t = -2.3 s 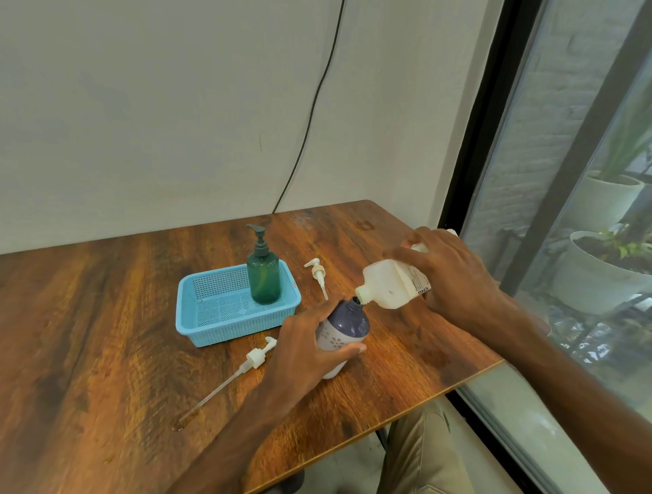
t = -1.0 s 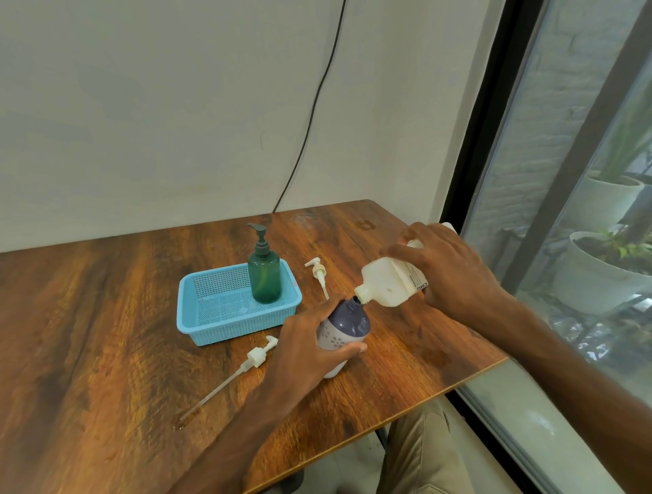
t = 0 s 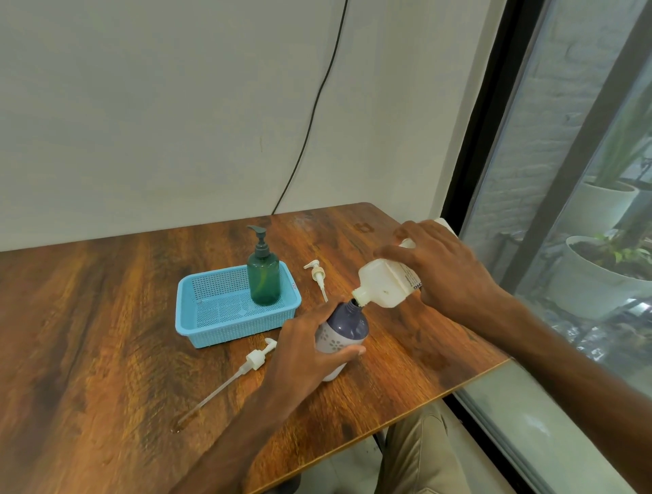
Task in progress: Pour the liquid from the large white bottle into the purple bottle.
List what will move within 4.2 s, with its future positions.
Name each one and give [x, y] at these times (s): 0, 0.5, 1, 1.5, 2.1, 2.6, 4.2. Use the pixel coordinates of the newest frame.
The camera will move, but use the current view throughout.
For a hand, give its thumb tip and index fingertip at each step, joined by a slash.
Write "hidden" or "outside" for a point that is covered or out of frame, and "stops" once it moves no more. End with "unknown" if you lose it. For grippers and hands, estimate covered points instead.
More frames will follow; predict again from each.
large white bottle: [402, 273] [399, 271] [396, 269] [398, 263] [395, 257] [390, 251] [344, 247]
purple bottle with floral label: [341, 337] [340, 338] [341, 337] [340, 337] [338, 338] [338, 338] [324, 344]
left hand: [367, 345]/[339, 291] [365, 346]/[343, 294] [366, 347]/[343, 294] [366, 346]/[341, 294] [365, 345]/[339, 292] [364, 345]/[339, 295] [346, 348]/[325, 303]
right hand: [407, 290]/[376, 252] [409, 293]/[376, 254] [411, 296]/[376, 256] [417, 306]/[377, 262] [395, 275]/[355, 241] [391, 267]/[349, 240] [347, 245]/[315, 223]

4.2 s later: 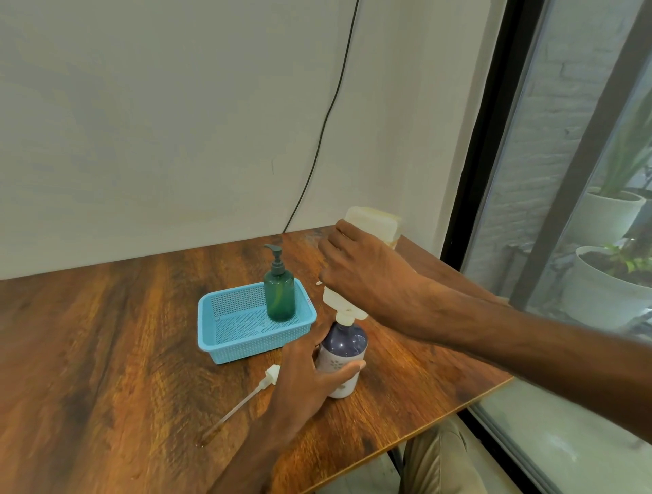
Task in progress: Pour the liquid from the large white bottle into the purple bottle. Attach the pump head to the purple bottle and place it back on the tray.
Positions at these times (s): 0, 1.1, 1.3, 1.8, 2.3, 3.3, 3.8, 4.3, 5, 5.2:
large white bottle: [360, 263] [346, 264] [349, 266] [399, 319] [398, 333] [396, 334] [397, 333] [399, 332] [401, 320] [401, 320]
white pump head with straight tube: [261, 386] [261, 386] [261, 386] [261, 386] [275, 376] [353, 236] [380, 239] [367, 240] [323, 262] [325, 264]
left hand: [364, 361]/[341, 317] [358, 368]/[341, 328] [359, 367]/[339, 325] [362, 365]/[337, 316] [308, 370]/[300, 351] [348, 231]/[342, 213] [384, 228]/[381, 214] [368, 224]/[366, 211] [309, 244]/[319, 231] [312, 248]/[323, 234]
right hand: [362, 260]/[332, 241] [353, 284]/[324, 264] [358, 275]/[321, 254] [394, 346]/[401, 293] [377, 356]/[405, 315] [384, 343]/[414, 303] [386, 344]/[412, 305] [388, 347]/[421, 299] [376, 321]/[401, 284] [376, 322]/[401, 285]

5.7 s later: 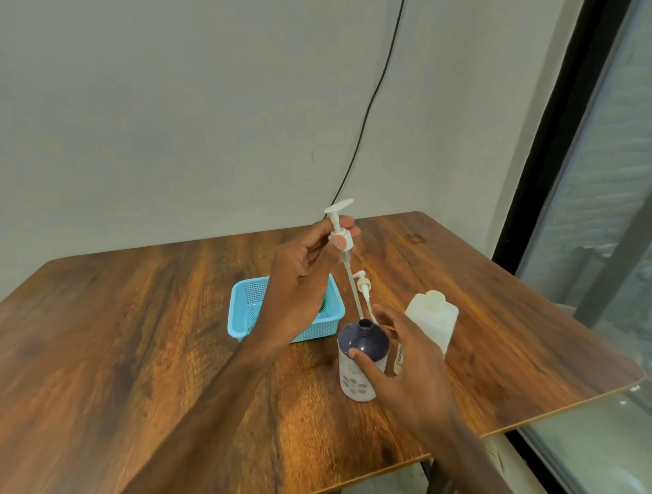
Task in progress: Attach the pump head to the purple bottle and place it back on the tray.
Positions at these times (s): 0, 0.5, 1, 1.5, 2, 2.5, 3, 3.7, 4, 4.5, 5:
purple bottle with floral label: [362, 361] [363, 361] [363, 360] [364, 361] [363, 361] [362, 360] [362, 360] [359, 359] [321, 295] [257, 298] [260, 297]
white pump head with straight tube: [345, 255] [365, 299] [366, 317] [364, 318] [365, 320] [365, 320] [367, 317] [357, 319] [322, 248] [252, 263] [254, 261]
left hand: [338, 235]/[342, 219] [371, 300]/[379, 284] [367, 329]/[371, 310] [395, 321]/[382, 290] [386, 339]/[368, 315] [386, 336]/[372, 306] [379, 329]/[370, 325] [286, 328]/[272, 297] [271, 342]/[256, 306] [265, 340]/[255, 305] [263, 294]/[241, 256]
right hand: [350, 356]/[372, 309] [342, 361]/[363, 318] [341, 361]/[363, 313] [345, 364]/[366, 329] [345, 363]/[366, 317] [345, 360]/[366, 316] [345, 363]/[366, 317] [333, 369]/[362, 315] [296, 306]/[321, 255] [244, 309]/[254, 268] [298, 276]/[326, 252]

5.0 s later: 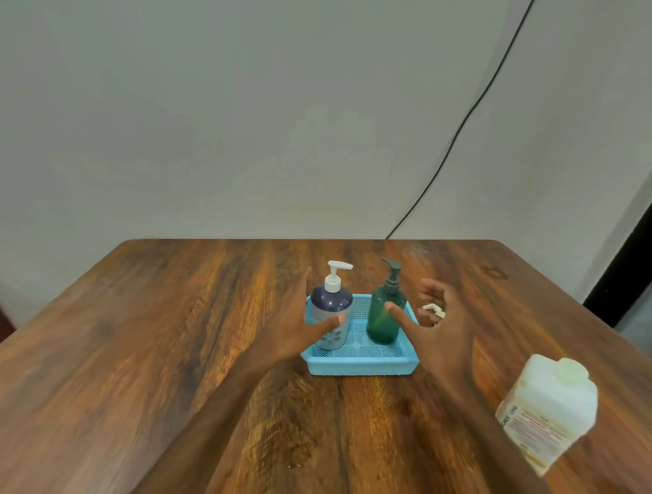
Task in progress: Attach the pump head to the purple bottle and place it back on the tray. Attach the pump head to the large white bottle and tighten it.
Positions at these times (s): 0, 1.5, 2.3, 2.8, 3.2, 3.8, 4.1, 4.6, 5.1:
large white bottle: [546, 412] [546, 412] [486, 375] [482, 372] [492, 358] [491, 360] [490, 360] [491, 362] [496, 361]
cream pump head with curved tube: [436, 312] [436, 312] [456, 314] [472, 293] [592, 217] [559, 239] [575, 220] [501, 300] [500, 303]
left hand: [343, 317]/[320, 270] [560, 441]/[502, 328] [522, 394]/[491, 320] [520, 394]/[484, 319] [523, 379]/[489, 307] [521, 376]/[483, 306] [518, 377]/[481, 306] [524, 377]/[490, 310] [523, 379]/[501, 320]
right hand: [389, 307]/[421, 283] [515, 312]/[508, 292] [463, 302]/[465, 307] [470, 292]/[477, 281] [599, 216]/[633, 176] [562, 249]/[584, 206] [582, 230]/[607, 183] [508, 329]/[511, 287] [494, 349]/[504, 309]

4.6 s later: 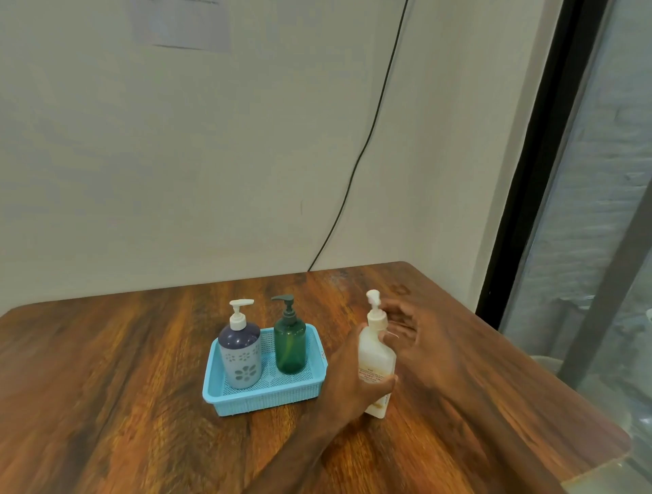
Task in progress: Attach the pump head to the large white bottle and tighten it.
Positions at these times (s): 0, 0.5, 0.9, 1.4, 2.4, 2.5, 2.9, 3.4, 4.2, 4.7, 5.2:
left hand: [399, 378]/[371, 324] [391, 379]/[375, 331] [399, 332]/[384, 322] [382, 338]/[378, 314] [381, 337]/[372, 302] [379, 338]/[375, 303] [389, 334]/[380, 318] [392, 333]/[375, 312] [393, 333]/[381, 321] [390, 334]/[385, 329] [394, 331]/[373, 314]
right hand: [378, 338]/[377, 302] [366, 357]/[379, 321] [373, 358]/[374, 341] [372, 356]/[374, 327] [371, 358]/[374, 326] [371, 358]/[374, 325] [372, 359]/[374, 327] [371, 358]/[373, 333] [371, 358]/[375, 330] [372, 362]/[375, 330] [358, 381]/[388, 348]

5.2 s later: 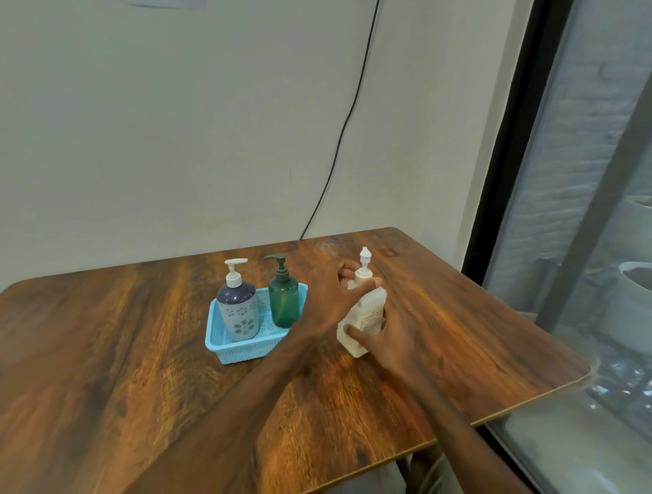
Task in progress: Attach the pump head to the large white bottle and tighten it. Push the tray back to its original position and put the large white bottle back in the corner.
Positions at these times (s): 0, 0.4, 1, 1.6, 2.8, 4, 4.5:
large white bottle: [362, 315] [389, 298] [381, 303] [381, 303] [381, 303] [381, 280] [387, 236]
purple bottle with floral label: [238, 311] [238, 311] [238, 311] [240, 286] [246, 267] stops
white pump head with straight tube: [233, 274] [233, 274] [233, 274] [236, 252] [242, 237] stops
cream pump head with curved tube: [364, 267] [397, 250] [386, 258] [386, 258] [386, 258] [385, 240] [394, 202]
light blue plastic basket tray: [259, 323] [259, 323] [259, 323] [265, 298] [264, 278] stops
green pump bottle: [284, 298] [284, 298] [284, 298] [281, 276] [281, 259] stops
left hand: [379, 279]/[359, 267] [362, 286]/[361, 275] [284, 339]/[251, 305] [245, 325]/[238, 318] [326, 294]/[323, 277] [357, 303]/[364, 286] [359, 292]/[359, 279]
right hand: [347, 326]/[375, 298] [375, 314]/[400, 287] [329, 332]/[342, 302] [288, 316]/[294, 310] [367, 274]/[377, 270] [374, 284]/[399, 262] [381, 240]/[403, 226]

